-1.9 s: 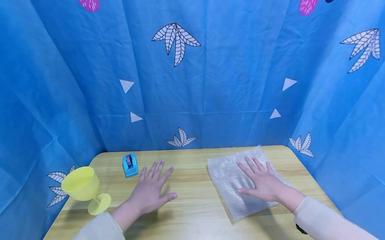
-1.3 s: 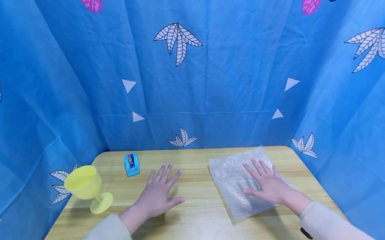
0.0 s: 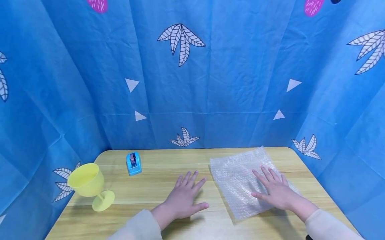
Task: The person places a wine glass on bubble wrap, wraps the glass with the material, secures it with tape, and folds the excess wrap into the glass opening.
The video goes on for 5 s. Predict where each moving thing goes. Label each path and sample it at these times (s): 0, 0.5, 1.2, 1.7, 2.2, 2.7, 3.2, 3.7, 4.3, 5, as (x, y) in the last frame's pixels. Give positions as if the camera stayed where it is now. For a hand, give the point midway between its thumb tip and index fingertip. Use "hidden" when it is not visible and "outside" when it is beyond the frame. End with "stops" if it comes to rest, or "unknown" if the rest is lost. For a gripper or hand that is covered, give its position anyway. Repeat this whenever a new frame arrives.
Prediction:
clear bubble wrap sheet: (248, 182) (248, 182) (249, 182) (247, 183) (242, 183) (237, 183) (234, 182) (232, 181) (226, 181) (219, 180)
right hand: (251, 182) (253, 183) (257, 185) (260, 188) (260, 190) (256, 193) (255, 194) (252, 195) (246, 195) (237, 194)

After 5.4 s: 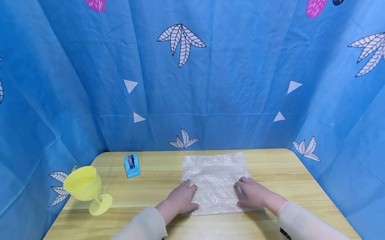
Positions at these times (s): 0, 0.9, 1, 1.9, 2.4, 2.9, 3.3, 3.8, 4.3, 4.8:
clear bubble wrap sheet: (215, 183) (208, 182) (207, 182) (205, 182) stops
left hand: (195, 198) (186, 198) (186, 198) (183, 198) (183, 199) (183, 198) (183, 198) (179, 195) (165, 181) (143, 171)
right hand: (234, 196) (226, 196) (225, 196) stops

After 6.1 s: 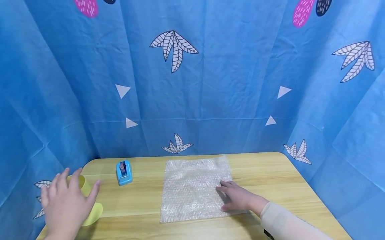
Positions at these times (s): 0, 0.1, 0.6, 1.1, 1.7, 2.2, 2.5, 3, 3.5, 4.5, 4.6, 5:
yellow plastic wine glass: (83, 191) (83, 191) (83, 191) (84, 191) (85, 193) (89, 191) (90, 191) (95, 191) (102, 190) (118, 182) (120, 180) (128, 178)
left hand: (85, 179) (85, 180) (79, 181) (76, 180) (72, 182) (89, 185) (94, 185) (101, 193) (107, 197) (121, 190) (124, 189) (132, 186)

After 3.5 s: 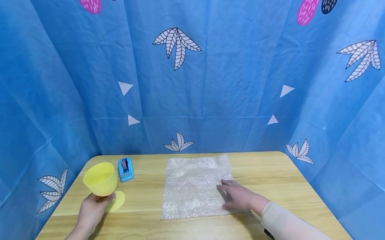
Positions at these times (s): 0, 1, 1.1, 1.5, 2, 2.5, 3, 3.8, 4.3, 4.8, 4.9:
yellow plastic wine glass: (104, 186) (120, 179) (122, 178) (130, 175) (143, 172) (153, 172) (161, 172) (168, 175) (171, 178) stops
left hand: (109, 193) (123, 187) (125, 186) (134, 183) (145, 182) (154, 182) (161, 183) (166, 188) (169, 190) stops

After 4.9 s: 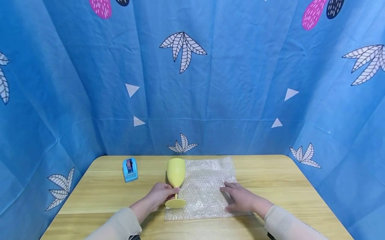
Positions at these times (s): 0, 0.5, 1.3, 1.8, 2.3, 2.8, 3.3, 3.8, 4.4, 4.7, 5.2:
left hand: (175, 193) (175, 193) (176, 193) (176, 192) (177, 193) (177, 193) (178, 193) (178, 193) (170, 180) (170, 181) (176, 180)
right hand: (221, 200) (221, 200) (215, 188) (201, 176) (190, 172) (183, 171) (182, 168) (181, 171) (182, 170) (183, 171) (187, 168)

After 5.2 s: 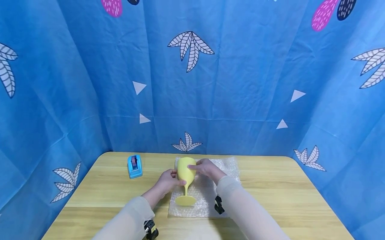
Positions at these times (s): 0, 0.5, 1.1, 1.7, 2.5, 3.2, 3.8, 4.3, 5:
left hand: (179, 178) (180, 176) (175, 173) (175, 174) (175, 171) (176, 166) (177, 167) (179, 166) (182, 166)

